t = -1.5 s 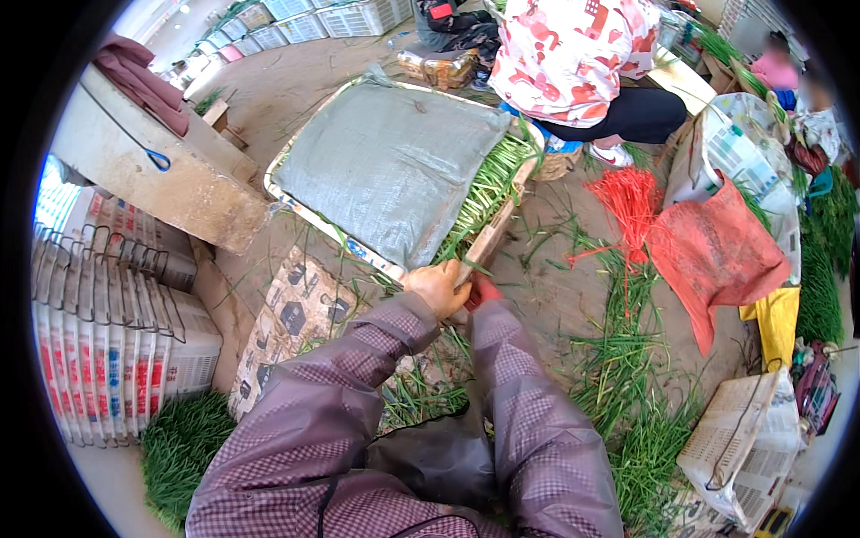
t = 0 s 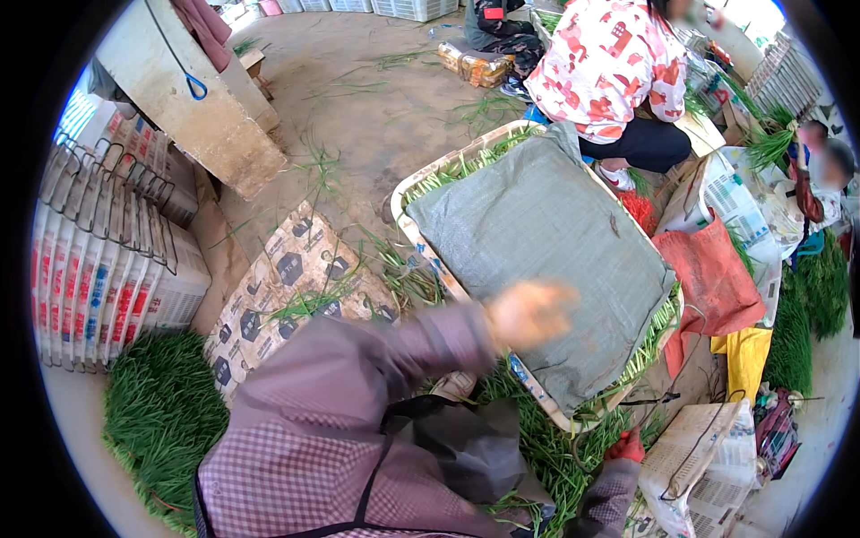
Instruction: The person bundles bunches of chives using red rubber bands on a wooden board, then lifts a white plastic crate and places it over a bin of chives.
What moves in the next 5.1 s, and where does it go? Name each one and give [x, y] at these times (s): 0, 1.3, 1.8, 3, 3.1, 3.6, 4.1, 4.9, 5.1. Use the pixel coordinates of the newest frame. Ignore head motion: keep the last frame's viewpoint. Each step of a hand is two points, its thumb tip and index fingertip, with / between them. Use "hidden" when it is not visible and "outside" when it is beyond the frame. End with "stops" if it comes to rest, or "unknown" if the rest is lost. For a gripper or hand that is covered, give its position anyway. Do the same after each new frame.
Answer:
white plastic crate full of chives: [540, 276] [580, 310] [598, 356] [611, 368] [616, 372] [618, 381] [611, 405] stops
grey-green woven sack: [544, 262] [583, 305] [620, 363] [627, 382] [630, 382] [623, 384] [565, 385] [234, 356] [397, 489]
left hand: [558, 325]/[571, 302] [423, 223]/[423, 223] [489, 323]/[468, 306] [497, 347]/[510, 322] [492, 344]/[505, 323] [501, 347]/[511, 319] [499, 415]/[519, 365] [297, 466]/[302, 403] [471, 535]/[516, 500]
right hand: [640, 427]/[625, 437] [648, 452]/[634, 456] [651, 501]/[655, 498] [626, 473]/[641, 473] [625, 467]/[638, 466] [603, 426]/[607, 420] [415, 398]/[433, 392] [338, 424]/[435, 391] [499, 450]/[472, 426]

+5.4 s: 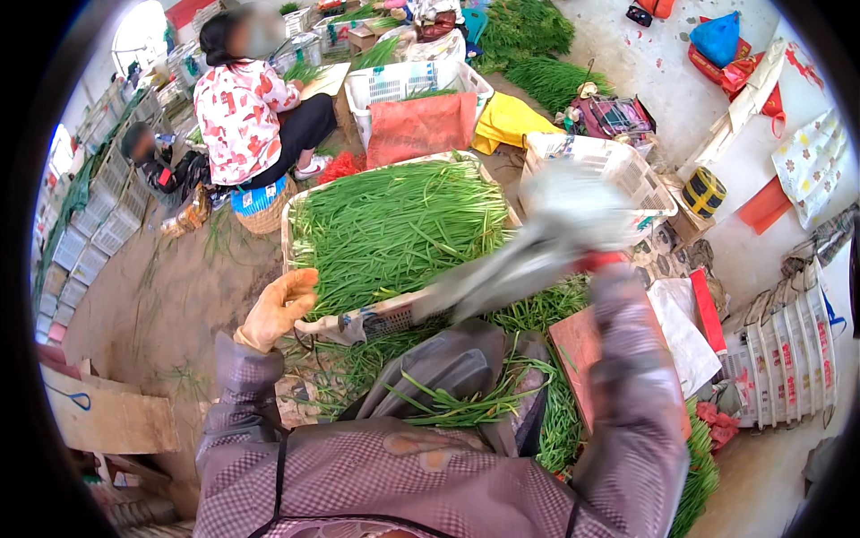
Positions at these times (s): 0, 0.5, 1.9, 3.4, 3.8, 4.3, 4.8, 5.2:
white plastic crate full of chives: [400, 242] [392, 241] [522, 233] stops
grey-green woven sack: [531, 249] [717, 364] [717, 364] [717, 364] [706, 405] [718, 381] [729, 264] [682, 276]
reddish wooden board: [591, 363] [591, 363] [591, 363] [579, 368] [580, 372] [571, 369] stops
red tie string: hidden hidden hidden hidden hidden [694, 371] [676, 357] [663, 346]
left hand: [312, 303]/[315, 278] [371, 317]/[368, 296] [423, 273]/[414, 262] [631, 359]/[649, 349] [629, 379]/[648, 371] [632, 383]/[649, 374] [632, 383]/[649, 372] [636, 390]/[653, 378]
right hand: [590, 219]/[575, 216] [595, 277]/[592, 265] [561, 322]/[562, 302] [658, 438]/[646, 435] [654, 432]/[660, 425] [721, 396]/[725, 393] [688, 330]/[688, 322] [677, 351]/[675, 346]

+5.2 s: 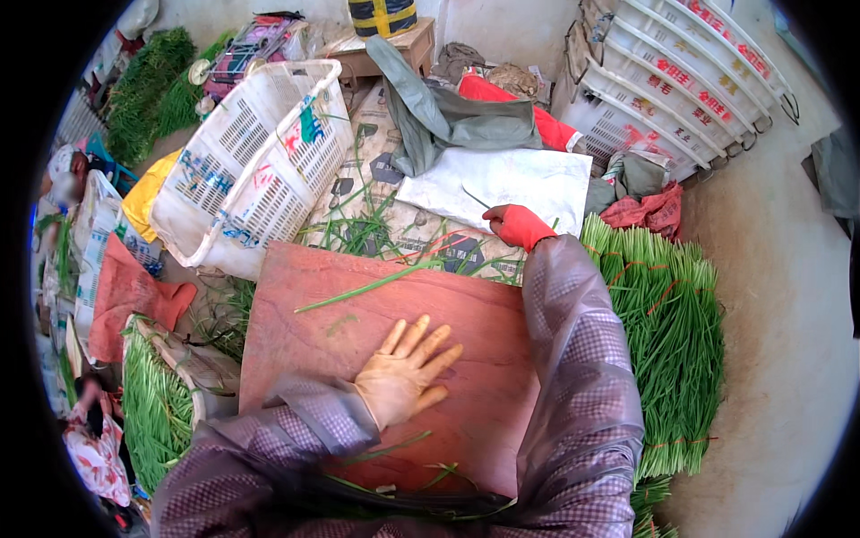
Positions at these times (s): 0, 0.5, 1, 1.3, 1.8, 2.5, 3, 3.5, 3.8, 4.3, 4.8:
red tie string: [430, 247] [418, 267] [401, 296] [394, 283] [357, 143] [264, 333] [178, 448] hidden [107, 456] [312, 426] [423, 400]
red tie string: [467, 236] [442, 233] [453, 235] [427, 245] [393, 176] [318, 476] outside [330, 524] [296, 534] outside outside
left hand: [445, 392]/[459, 348] [457, 398]/[474, 364] [462, 398]/[476, 348] [458, 404]/[484, 370] [468, 399]/[482, 354] [209, 462]/[208, 388] [131, 480]/[144, 480] unknown
right hand: [494, 224]/[486, 216] [453, 240]/[452, 238] [426, 267]/[423, 261] [416, 250]/[417, 250] [387, 169]/[391, 170] [323, 408]/[329, 400] [246, 492]/[245, 484] [318, 464]/[320, 450] [334, 519]/[337, 510] outside outside

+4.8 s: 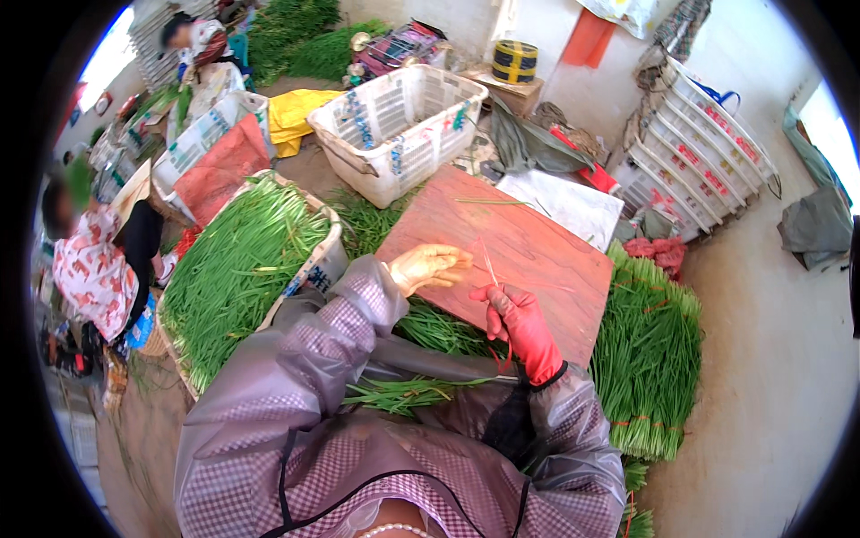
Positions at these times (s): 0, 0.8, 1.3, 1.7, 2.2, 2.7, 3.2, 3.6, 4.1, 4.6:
red tie string: [497, 289] [366, 270] [336, 295] [340, 272] [336, 278] [351, 292] [347, 300] [341, 294] [347, 297] [359, 297]
left hand: [455, 261]/[464, 260] [365, 283]/[369, 272] [345, 280]/[363, 283] [346, 273]/[357, 270] [338, 272]/[350, 273] [338, 299]/[351, 305] [351, 308]/[356, 312] [336, 295]/[346, 302] [351, 305]/[354, 306] [359, 305]/[367, 307]
right hand: [492, 289]/[474, 300] [374, 277]/[376, 271] [400, 279]/[387, 286] [361, 289]/[357, 290] [351, 302]/[344, 291] [366, 283]/[362, 289] [358, 303]/[355, 295] [358, 301]/[341, 289] [355, 298]/[343, 280] [368, 300]/[364, 293]

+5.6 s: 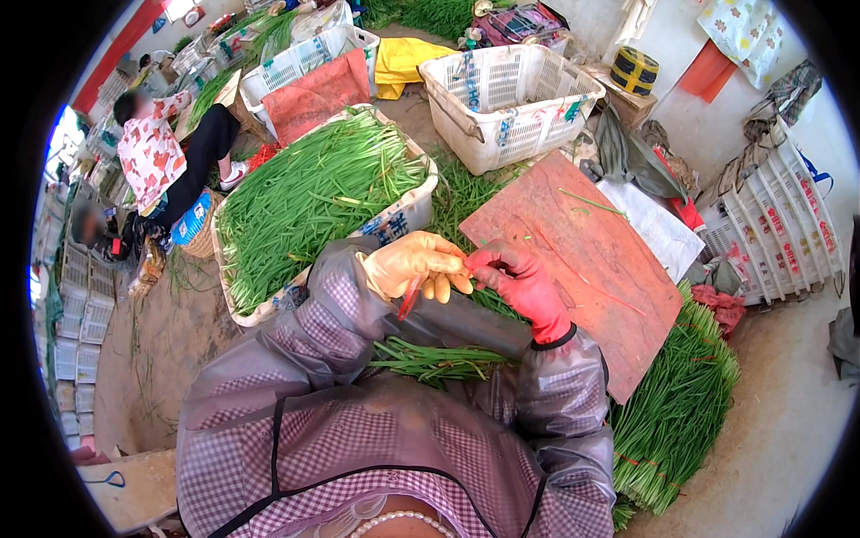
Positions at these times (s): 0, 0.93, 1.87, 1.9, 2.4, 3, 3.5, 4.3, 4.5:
left hand: [458, 263]/[465, 276] [463, 258]/[471, 263] [463, 263]/[473, 265] [463, 263]/[474, 265] [463, 271]/[471, 269] [465, 279]/[466, 277] [465, 271]/[474, 275] [461, 271]/[462, 270] [466, 283]/[467, 278]
right hand: [479, 274]/[470, 266] [479, 269]/[476, 260] [483, 263]/[478, 257] [483, 264]/[478, 258] [481, 272]/[479, 265] [477, 277]/[471, 268] [482, 274]/[474, 264] [490, 263]/[484, 241] [495, 250]/[493, 230]

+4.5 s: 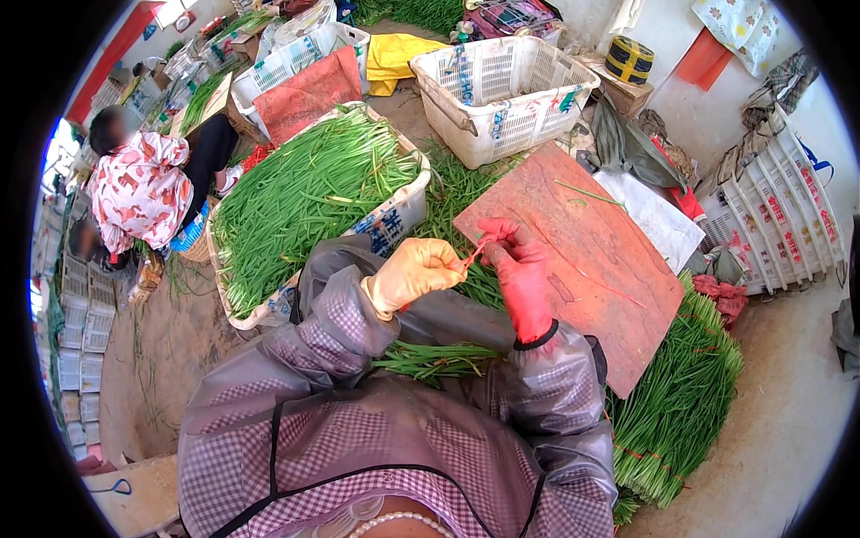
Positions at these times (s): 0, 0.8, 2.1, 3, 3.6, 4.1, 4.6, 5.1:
red tie string: [470, 258] [489, 235] [574, 218] stops
red tie string: hidden hidden hidden hidden [453, 285] [426, 257] [412, 202] [543, 222]
left hand: [458, 281]/[459, 276] [485, 243]/[488, 233] [436, 341]/[441, 337] [430, 242]/[444, 240] [446, 274]/[443, 269] [410, 231]/[411, 229] [371, 173]/[379, 174] [385, 215]/[390, 215]
right hand: [487, 246]/[484, 226] [495, 228]/[506, 197] [586, 243]/[585, 227] [460, 319]/[454, 291] [458, 323]/[453, 302] [447, 301]/[450, 290] [443, 245]/[437, 243] [570, 227]/[563, 215]

